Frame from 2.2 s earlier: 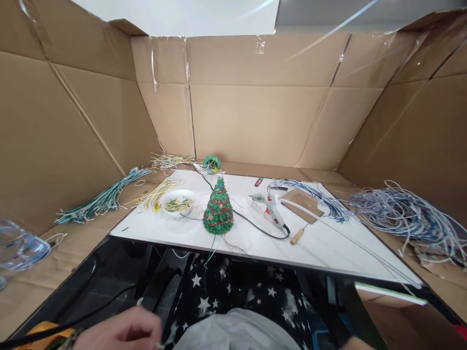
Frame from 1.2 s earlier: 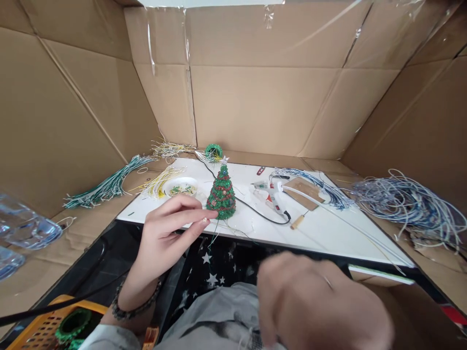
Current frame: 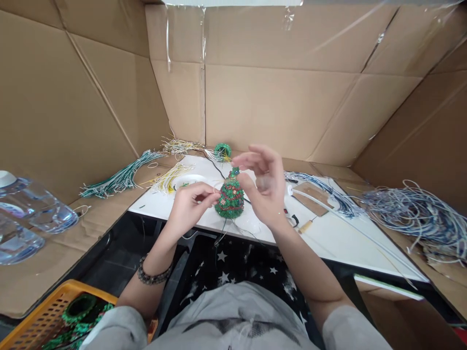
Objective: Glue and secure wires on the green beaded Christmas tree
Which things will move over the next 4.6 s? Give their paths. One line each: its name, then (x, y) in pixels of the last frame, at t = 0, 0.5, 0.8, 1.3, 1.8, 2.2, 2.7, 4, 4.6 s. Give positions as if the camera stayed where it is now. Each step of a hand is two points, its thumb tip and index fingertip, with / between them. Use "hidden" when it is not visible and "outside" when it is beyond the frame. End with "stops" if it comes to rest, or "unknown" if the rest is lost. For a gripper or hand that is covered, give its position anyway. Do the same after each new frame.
green beaded Christmas tree: (231, 196) (231, 195) (238, 199) (238, 205) (234, 200) (236, 205) (239, 203) (241, 193) (241, 196)
yellow and white wire: hidden (163, 212) (188, 217) (193, 220) (189, 222) (202, 225) (198, 228) (269, 216) (256, 189)
left hand: (222, 194)/(219, 199) (221, 189)/(216, 186) (229, 192)/(225, 194) (233, 198)/(234, 201) (226, 193)/(227, 196) (233, 197)/(232, 198) (234, 200)/(235, 201) (243, 205)/(245, 202) (240, 213)/(248, 205)
right hand: (241, 171)/(248, 151) (232, 170)/(230, 175) (248, 168)/(240, 177) (241, 174)/(234, 184) (233, 169)/(228, 178) (236, 172)/(231, 182) (240, 172)/(233, 182) (261, 163)/(246, 174) (260, 164)/(246, 174)

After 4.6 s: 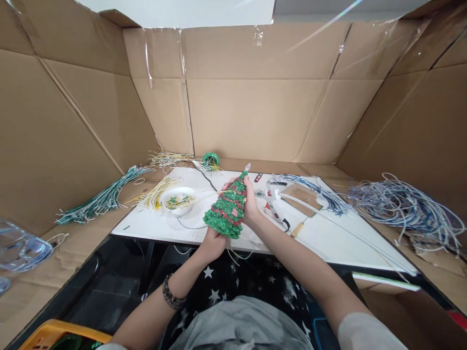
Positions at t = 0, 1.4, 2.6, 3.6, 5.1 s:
green beaded Christmas tree: (228, 208) (241, 194) (234, 202) (233, 201) (238, 199)
yellow and white wire: (244, 198) (270, 159) (255, 181) (251, 177) (232, 235)
left hand: (230, 225)/(237, 215) (230, 223)/(237, 207) (235, 230)/(236, 234) (231, 217)/(221, 220) (233, 219)/(226, 229)

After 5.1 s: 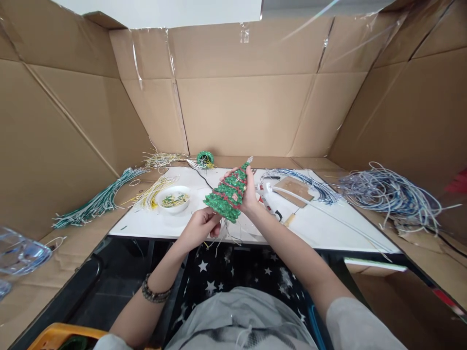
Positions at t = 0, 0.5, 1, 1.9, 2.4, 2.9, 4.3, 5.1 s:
green beaded Christmas tree: (230, 193) (228, 195) (226, 199) (209, 196) (211, 197) (210, 199) (214, 201) (214, 201)
yellow and white wire: (225, 227) (222, 233) (212, 242) (202, 238) (206, 238) (207, 238) (212, 236) (215, 238)
left hand: (226, 213)/(220, 223) (225, 209)/(217, 215) (225, 205)/(219, 197) (212, 201)/(209, 192) (215, 203)/(211, 195) (216, 204)/(209, 198) (210, 200)/(212, 196) (215, 202)/(212, 203)
right hand: (247, 161)/(235, 172) (246, 162)/(234, 173) (242, 164)/(231, 174) (222, 182)/(216, 180) (223, 183)/(220, 186) (223, 184)/(220, 188) (221, 187)/(220, 185) (223, 186)/(222, 192)

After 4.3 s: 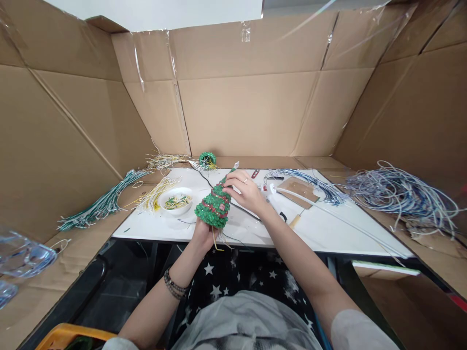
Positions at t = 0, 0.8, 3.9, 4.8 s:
yellow and white wire: (215, 239) (218, 241) (217, 241) (223, 244)

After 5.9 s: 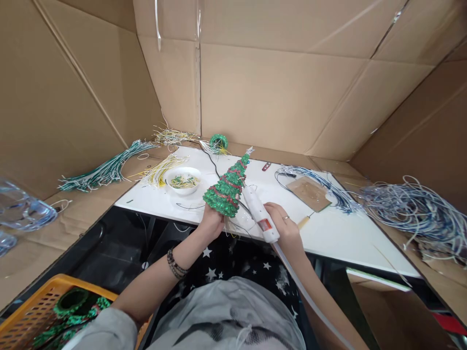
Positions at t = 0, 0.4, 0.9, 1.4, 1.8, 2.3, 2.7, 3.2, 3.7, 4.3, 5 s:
white hot glue gun: (260, 214) (260, 212) (260, 212) (260, 213) (260, 213) (262, 213) (262, 213) (262, 213) (263, 213) (263, 215) (290, 196)
yellow and white wire: (226, 227) (226, 226) (227, 227) (227, 227) (227, 227) (227, 228) (228, 227) (227, 227) (227, 227) (227, 228) (229, 239)
right hand: (265, 217)/(258, 208) (266, 216)/(259, 213) (267, 216)/(260, 215) (267, 216)/(261, 216) (267, 216)/(261, 217) (268, 214)/(263, 218) (267, 214)/(263, 217) (267, 214)/(262, 217) (267, 215)/(262, 216) (268, 215)/(262, 216) (282, 196)/(284, 205)

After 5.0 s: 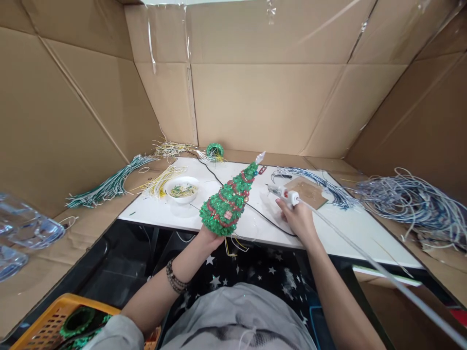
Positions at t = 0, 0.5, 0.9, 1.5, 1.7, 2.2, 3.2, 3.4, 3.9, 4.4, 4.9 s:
green beaded Christmas tree: (228, 199) (231, 203) (228, 202) (233, 204) (232, 200) (234, 199) (245, 216) (247, 218) (245, 219) (246, 223) (247, 225)
white hot glue gun: (285, 197) (279, 194) (280, 194) (292, 206) stops
yellow and white wire: (228, 242) (229, 251) (227, 250) (229, 251) (229, 248) (231, 244) (237, 265) (236, 266) (240, 267) (238, 271) (232, 279)
right hand: (277, 198)/(281, 207) (271, 198)/(275, 204) (277, 205)/(284, 201) (256, 191)/(242, 186) (254, 188)/(240, 188) (257, 185)/(242, 189) (276, 211)/(257, 202) (277, 214)/(256, 204) (279, 213)/(256, 205) (278, 217)/(256, 209) (281, 222)/(257, 214)

